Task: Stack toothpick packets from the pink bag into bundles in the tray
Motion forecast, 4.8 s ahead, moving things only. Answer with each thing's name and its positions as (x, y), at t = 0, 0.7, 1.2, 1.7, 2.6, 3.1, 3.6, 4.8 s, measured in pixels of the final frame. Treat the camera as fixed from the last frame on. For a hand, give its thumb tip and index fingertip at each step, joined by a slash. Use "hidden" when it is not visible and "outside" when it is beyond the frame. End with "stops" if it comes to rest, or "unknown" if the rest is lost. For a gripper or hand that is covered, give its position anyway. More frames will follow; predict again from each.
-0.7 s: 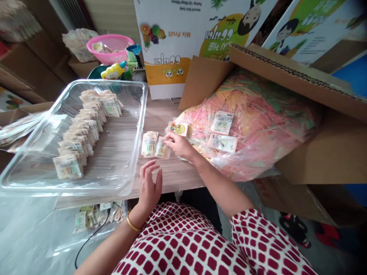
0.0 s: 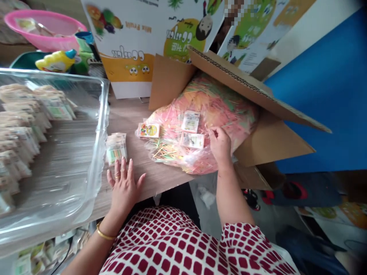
small clear printed packet: (191, 121) (191, 121) (191, 121) (191, 121) (192, 121) (204, 114) (160, 176) (164, 182)
left hand: (143, 174)/(132, 159) (166, 175)/(162, 159) (163, 172)/(158, 157) (162, 166)/(157, 152) (168, 166)/(166, 150) (152, 159)/(156, 154) (155, 175)/(158, 176) (163, 183)/(165, 180)
right hand: (210, 130)/(207, 132) (160, 131)/(158, 127) (155, 146)/(154, 146) (169, 148)/(168, 150) (196, 123)/(202, 124) (206, 119)/(202, 126) (169, 153)/(167, 155) (166, 150)/(166, 147)

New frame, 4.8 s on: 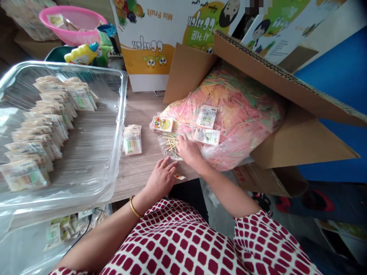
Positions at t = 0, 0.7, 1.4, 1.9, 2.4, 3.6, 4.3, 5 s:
small clear printed packet: (175, 175) (176, 174) (176, 175) (176, 173) (176, 175) (176, 175) (162, 153) (169, 148)
bunch of thin colored sticks: hidden hidden hidden hidden hidden (174, 143) (184, 131) (182, 145)
left hand: (174, 176)/(176, 173) (173, 174)/(175, 171) (173, 175)/(175, 171) (173, 174)/(174, 170) (173, 175)/(174, 171) (173, 176)/(174, 173) (161, 154)/(163, 158) (169, 149)/(171, 151)
right hand: (179, 144)/(179, 141) (175, 143)/(173, 142) (171, 141)/(168, 138) (174, 148)/(171, 147) (178, 143)/(175, 142) (178, 146)/(178, 143) (183, 133)/(180, 125) (174, 145)/(175, 147)

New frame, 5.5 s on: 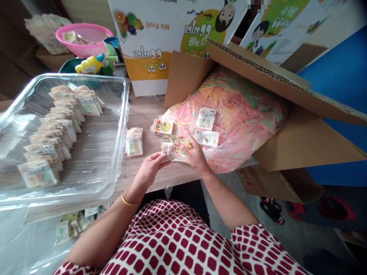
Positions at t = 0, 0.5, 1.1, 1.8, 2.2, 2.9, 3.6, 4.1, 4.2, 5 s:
small clear printed packet: (167, 150) (169, 150) (171, 152) (170, 153) (173, 152) (172, 152) (170, 150) (166, 151) (167, 152) (169, 159)
bunch of thin colored sticks: (187, 144) (180, 144) (185, 140) (177, 151) (187, 138) (179, 143) hidden hidden hidden hidden
right hand: (178, 144)/(178, 140) (177, 146)/(176, 141) (176, 142)/(175, 143) (172, 155)/(171, 151) (196, 123)/(180, 138) (170, 141)/(162, 144) (174, 141)/(167, 136) (172, 148)/(169, 145) (174, 144)/(170, 145) (173, 148)/(172, 151)

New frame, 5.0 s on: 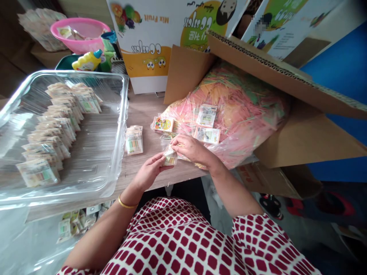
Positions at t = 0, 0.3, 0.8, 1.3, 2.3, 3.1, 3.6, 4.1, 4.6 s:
small clear printed packet: (170, 157) (168, 158) (166, 153) (135, 142) (134, 146) stops
small clear printed packet: (206, 115) (206, 115) (206, 115) (206, 115) (206, 115) (174, 148) (171, 160) (171, 165) (171, 163)
left hand: (167, 157)/(171, 153) (166, 158)/(171, 155) (167, 157)/(169, 154) (154, 171)/(150, 156) (170, 177)/(172, 164) (161, 157)/(166, 152) (169, 167)/(171, 168) (168, 170)/(172, 169) (168, 170)/(172, 169)
right hand: (173, 145)/(173, 148) (174, 148)/(173, 151) (184, 128)/(184, 120) (135, 137)/(135, 136) (217, 120)/(218, 124) (181, 148)/(185, 158) (174, 138)/(176, 136) (177, 147)/(179, 145) (177, 145)/(177, 144)

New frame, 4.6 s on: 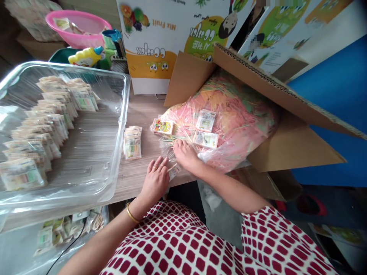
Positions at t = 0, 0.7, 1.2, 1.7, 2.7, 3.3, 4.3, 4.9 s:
small clear printed packet: (171, 166) (158, 158) (162, 155) (165, 148) (172, 152) (175, 150) (173, 147) (171, 149)
bunch of thin colored sticks: hidden (173, 143) (180, 132) (181, 135) (192, 132) (179, 144) hidden hidden
left hand: (166, 173)/(170, 172) (158, 163)/(160, 159) (162, 156)/(163, 154) (165, 150)/(166, 150) (169, 151)/(170, 149) (170, 151)/(174, 151) (175, 154)/(176, 148) (173, 156)/(174, 152)
right hand: (176, 147)/(176, 147) (174, 142)/(176, 139) (178, 133)/(178, 129) (175, 135)/(177, 136) (200, 117)/(193, 134) (183, 132)/(174, 145) (173, 144)/(170, 142) (176, 142)/(174, 138)

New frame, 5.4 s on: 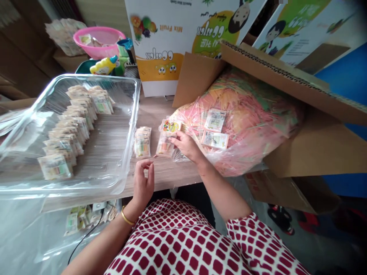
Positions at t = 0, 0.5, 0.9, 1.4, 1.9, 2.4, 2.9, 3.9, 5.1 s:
small clear printed packet: (165, 145) (141, 148) (141, 148) (157, 148) (168, 159) (171, 153) (172, 155) (167, 156) (159, 151)
single thin colored stick: (156, 156) (155, 155) (154, 133) (162, 148) (179, 149) (180, 147) hidden hidden hidden
left hand: (153, 166)/(153, 162) (159, 173)/(153, 159) (159, 173)/(153, 159) (154, 166)/(139, 151) (167, 160)/(171, 160) (165, 158)/(171, 155) (167, 158)/(172, 156) (166, 157)/(169, 157) (157, 162)/(155, 156)
right hand: (167, 140)/(169, 141) (162, 151)/(159, 153) (158, 136)/(152, 133) (160, 150)/(162, 151) (181, 147)/(177, 148) (187, 146)/(182, 147) (178, 147)/(169, 138) (168, 149)/(171, 151) (161, 146)/(161, 148)

